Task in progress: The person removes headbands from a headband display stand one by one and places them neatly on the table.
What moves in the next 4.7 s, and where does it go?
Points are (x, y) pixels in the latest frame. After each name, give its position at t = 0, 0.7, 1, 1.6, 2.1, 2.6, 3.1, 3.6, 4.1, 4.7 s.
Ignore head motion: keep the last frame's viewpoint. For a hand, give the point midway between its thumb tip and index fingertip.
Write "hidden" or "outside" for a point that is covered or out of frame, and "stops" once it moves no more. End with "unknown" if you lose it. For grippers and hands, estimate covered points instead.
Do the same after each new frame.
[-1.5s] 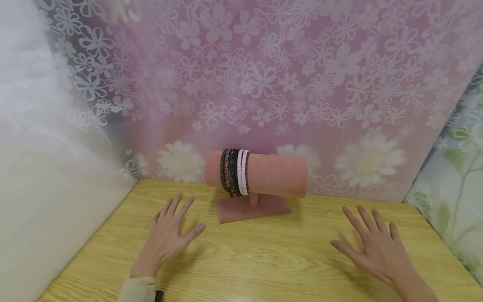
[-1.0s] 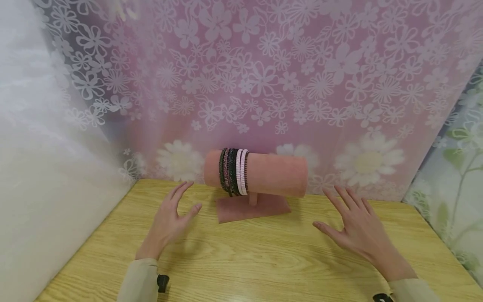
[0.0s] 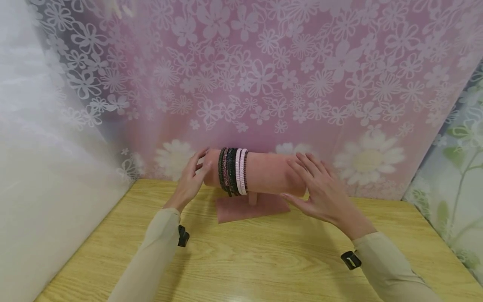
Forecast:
light pink toothed headband: (243, 172) (243, 172) (243, 172) (243, 174) (243, 173) (245, 173) (244, 174) (246, 174) (250, 174) (253, 175)
right hand: (291, 179) (264, 173) (259, 174) (248, 174) (248, 170) (250, 163) (249, 166) (249, 167) (253, 168) (256, 168)

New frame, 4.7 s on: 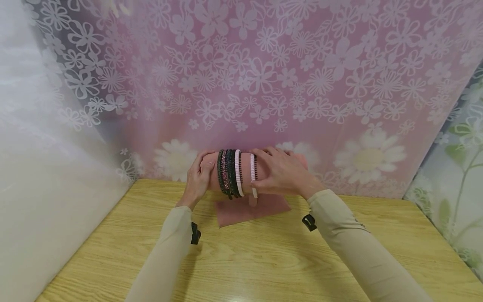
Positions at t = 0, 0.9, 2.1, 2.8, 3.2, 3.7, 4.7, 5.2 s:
light pink toothed headband: (253, 174) (262, 175) (269, 175) (274, 176) (277, 176) (281, 176) (286, 176) (289, 176)
right hand: (256, 168) (264, 168) (272, 168) (276, 168) (280, 169) (284, 169) (289, 170) (292, 170)

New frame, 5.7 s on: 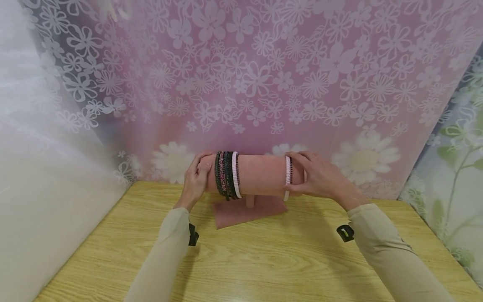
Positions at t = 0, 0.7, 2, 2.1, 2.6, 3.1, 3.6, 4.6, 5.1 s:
light pink toothed headband: (288, 177) (294, 177) (299, 175) (299, 175) (300, 174) (300, 174) (300, 174) (303, 170) (307, 171)
right hand: (290, 171) (296, 171) (301, 171) (302, 173) (304, 177) (307, 179) (308, 181) (311, 179) (314, 181)

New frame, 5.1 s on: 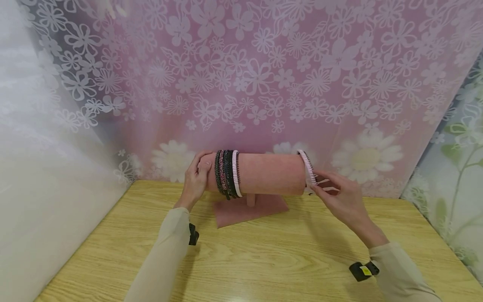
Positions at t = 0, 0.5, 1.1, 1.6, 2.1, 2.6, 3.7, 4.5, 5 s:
light pink toothed headband: (308, 170) (314, 175) (320, 182) (328, 188) (338, 193) (352, 198) (374, 205) (386, 208) (392, 213)
right hand: (316, 180) (324, 186) (332, 196) (339, 202) (349, 208) (362, 212) (383, 218) (396, 222) (402, 224)

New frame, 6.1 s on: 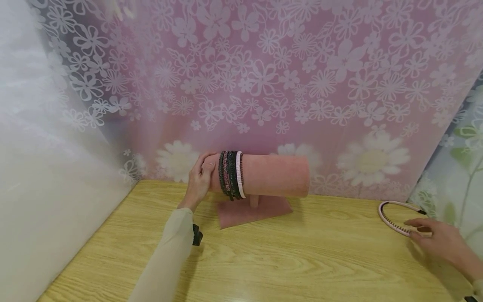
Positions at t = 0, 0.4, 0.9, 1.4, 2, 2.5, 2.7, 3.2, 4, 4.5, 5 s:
right hand: (409, 227) (404, 222) (386, 212) (369, 201) (348, 191) (333, 181) (326, 178) (309, 172) (282, 163) (269, 159) (257, 157)

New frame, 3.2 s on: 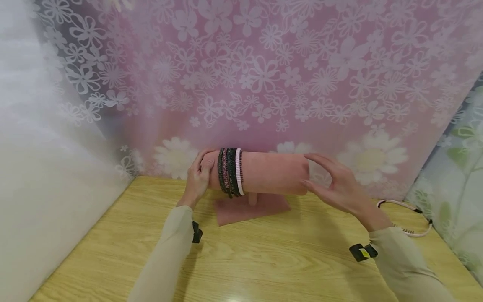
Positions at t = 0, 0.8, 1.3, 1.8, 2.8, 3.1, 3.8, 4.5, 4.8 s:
right hand: (309, 170) (282, 160) (269, 157) (257, 154) (245, 157) (242, 159) (244, 159) stops

